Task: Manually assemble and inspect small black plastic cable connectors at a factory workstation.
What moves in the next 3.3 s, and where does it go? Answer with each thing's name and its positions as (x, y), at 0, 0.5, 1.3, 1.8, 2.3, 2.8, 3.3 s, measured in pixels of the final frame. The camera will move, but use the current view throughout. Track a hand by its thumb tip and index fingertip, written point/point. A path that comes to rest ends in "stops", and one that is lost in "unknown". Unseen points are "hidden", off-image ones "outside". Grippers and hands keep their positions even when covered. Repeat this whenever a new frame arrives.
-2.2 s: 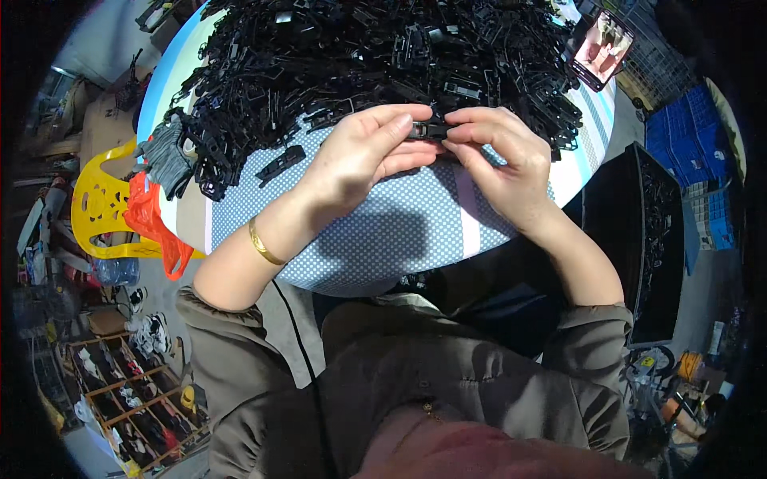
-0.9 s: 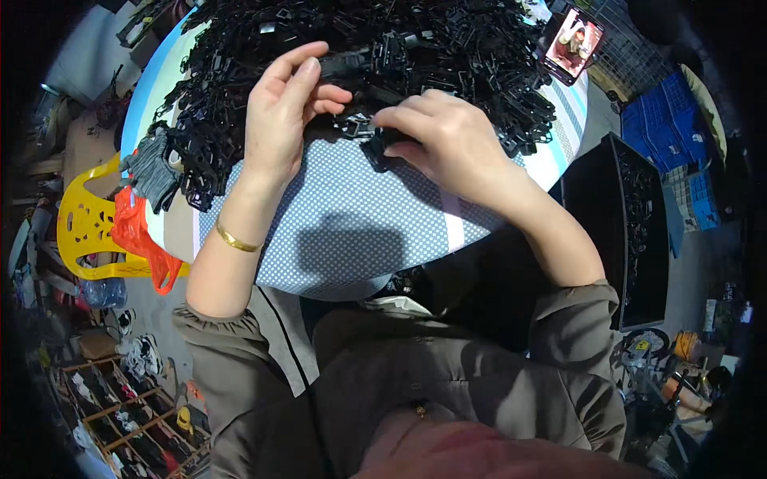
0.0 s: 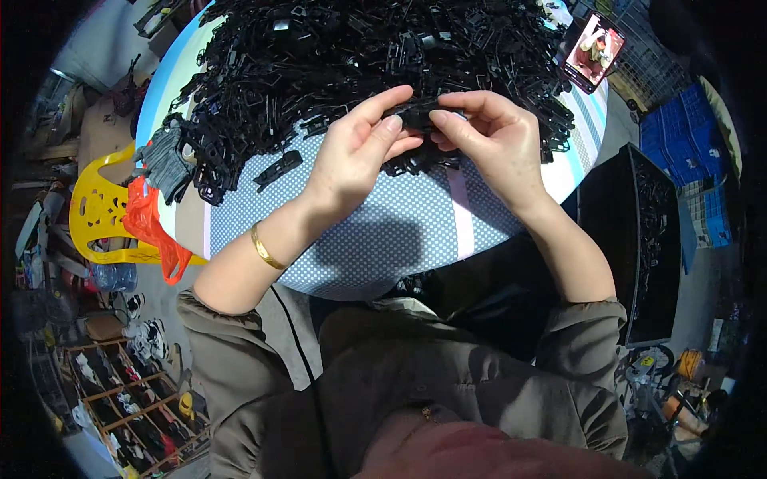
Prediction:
black plastic connector body: (413, 115) (406, 123) (466, 265) hidden hidden hidden hidden
black plastic connector body: (278, 169) (278, 169) (278, 169) (289, 163) (371, 93) (411, 106) (401, 94)
left hand: (397, 119)/(406, 95) (413, 137)/(410, 95) (447, 270)/(476, 251) (294, 176)/(290, 146) (369, 104)/(370, 85) (379, 89)/(388, 91) (371, 81)/(387, 78)
right hand: (438, 118)/(437, 100) (425, 131)/(430, 111) (489, 122)/(474, 129) (461, 141)/(460, 133) (448, 163)/(450, 154) (443, 168)/(437, 150) (453, 120)/(472, 114)

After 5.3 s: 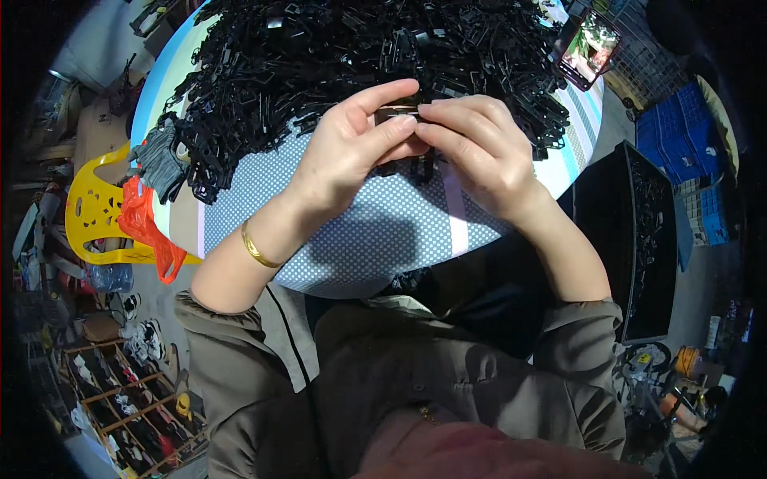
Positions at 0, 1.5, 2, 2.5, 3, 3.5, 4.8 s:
black plastic connector body: (399, 115) (415, 115) (367, 63) (407, 103) (418, 122) (420, 116) (436, 143)
small black plastic clip: hidden hidden (412, 142) (447, 86) (437, 116) hidden hidden
left hand: (403, 117)/(416, 91) (402, 108)/(408, 86) (333, 64)/(349, 53) (379, 97)/(391, 85) (398, 120)/(415, 97) (399, 122)/(410, 89) (413, 120)/(425, 87)
right hand: (440, 148)/(426, 123) (435, 129)/(449, 134) (442, 169)/(410, 156) (459, 91)/(440, 54) (433, 121)/(439, 109) (428, 128)/(444, 115) (449, 127)/(433, 114)

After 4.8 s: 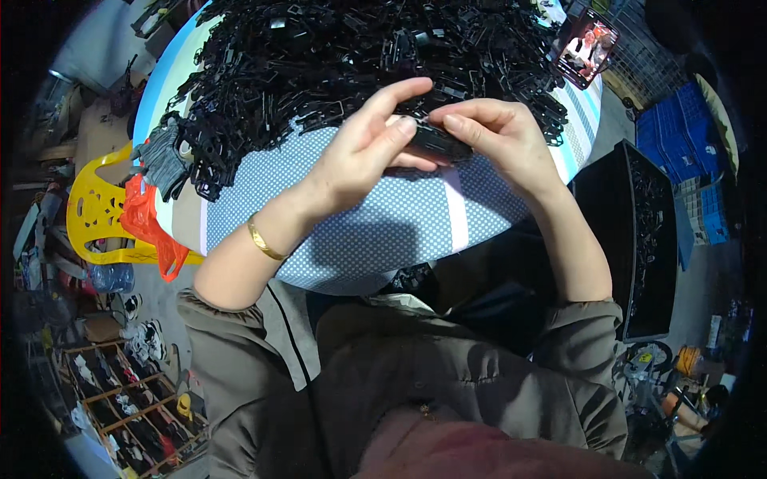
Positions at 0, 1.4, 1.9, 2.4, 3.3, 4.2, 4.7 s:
black plastic connector body: hidden (361, 88) (399, 114) (411, 116) (396, 84) (399, 99) (418, 123)
small black plastic clip: hidden (440, 151) (455, 113) (439, 112) hidden hidden hidden
small black plastic clip: hidden hidden hidden hidden hidden (460, 87) (434, 118)
left hand: (411, 118)/(423, 86) (358, 106)/(360, 90) (406, 126)/(409, 100) (403, 131)/(406, 99) (378, 89)/(379, 50) (372, 94)/(385, 82) (404, 122)/(419, 102)
right hand: (446, 124)/(431, 112) (456, 162)/(448, 146) (462, 113)/(456, 108) (449, 114)/(451, 112) (441, 93)/(457, 105) (466, 104)/(464, 88) (439, 127)/(436, 110)

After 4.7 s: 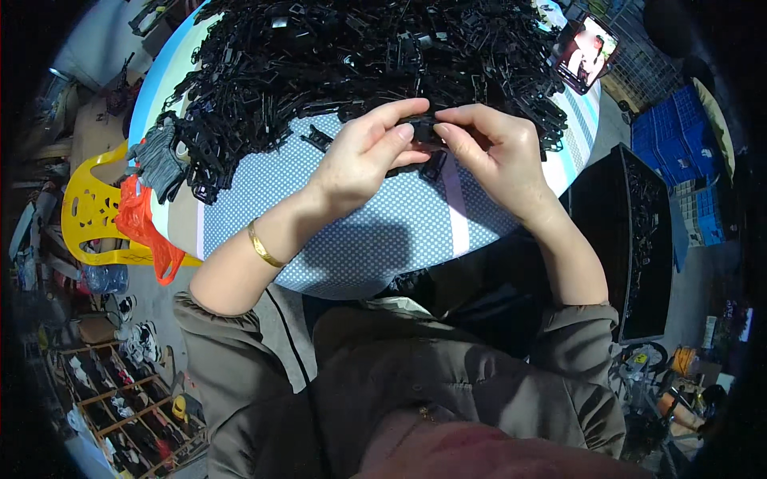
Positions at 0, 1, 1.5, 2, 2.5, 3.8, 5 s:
black plastic connector body: (421, 127) (410, 133) (425, 127) (469, 255) hidden hidden hidden
black plastic connector body: (319, 139) (319, 139) (319, 139) (319, 139) (338, 148) (418, 123) (426, 125)
left hand: (407, 126)/(422, 105) (423, 144)/(419, 105) (416, 135)/(416, 79) (330, 102)/(329, 86) (327, 128)/(340, 105) (406, 123)/(424, 112) (394, 116)/(415, 110)
right hand: (442, 132)/(439, 114) (435, 140)/(437, 122) (442, 150)/(430, 122) (461, 274)/(453, 253) (438, 176)/(448, 161) (441, 155)/(428, 131) (461, 134)/(453, 98)

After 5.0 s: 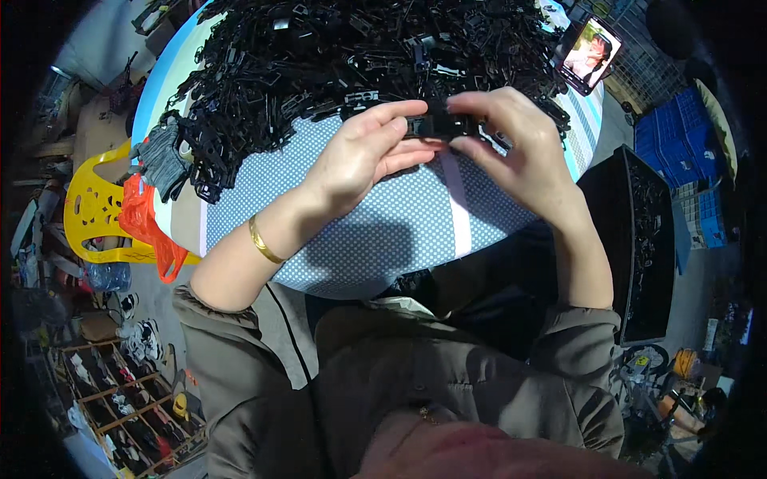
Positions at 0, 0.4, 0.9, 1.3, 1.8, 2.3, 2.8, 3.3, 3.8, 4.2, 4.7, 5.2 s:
black plastic connector body: (431, 126) (429, 128) (433, 128) (470, 236) hidden hidden hidden hidden hidden hidden hidden hidden
black plastic connector body: hidden hidden hidden hidden hidden hidden hidden (367, 81) (416, 130) (425, 125) (420, 132) (421, 130)
small black plastic clip: hidden hidden hidden hidden hidden hidden hidden (445, 186) (443, 140) (449, 125) hidden hidden
left hand: (399, 117)/(420, 110) (407, 127)/(423, 110) (414, 127)/(420, 91) (450, 239)/(475, 211) (368, 109)/(373, 91) (330, 100)/(346, 92) (313, 85)/(315, 63) (380, 100)/(365, 94) (406, 125)/(412, 112) (400, 115)/(412, 108) (419, 133)/(421, 104) (415, 130)/(418, 99)
right hand: (466, 135)/(458, 99) (456, 148)/(444, 128) (445, 143)/(435, 116) (519, 104)/(492, 105) (467, 165)/(472, 147) (438, 161)/(436, 142) (450, 175)/(441, 137) (443, 201)/(447, 180) (448, 146)/(448, 139) (453, 131)/(455, 132) (442, 144)/(462, 140) (447, 143)/(448, 117)

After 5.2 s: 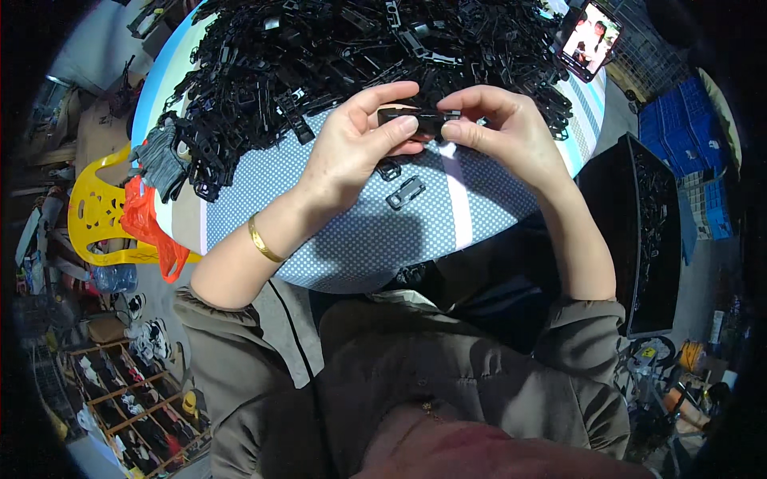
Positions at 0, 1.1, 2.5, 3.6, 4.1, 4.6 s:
black plastic connector body: (416, 120) (436, 124) hidden hidden hidden hidden
small black plastic clip: (405, 193) (405, 193) (394, 202) (434, 119) (433, 116) hidden
left hand: (409, 120)/(412, 89) (399, 115)/(417, 105) (439, 306)/(462, 296) (404, 138)/(407, 111) (391, 115)/(399, 102) (412, 128)/(408, 99)
right hand: (443, 133)/(443, 106) (465, 143)/(457, 97) (406, 218)/(390, 192) (442, 128)/(446, 129) (436, 118)/(445, 122) (432, 132)/(457, 137)

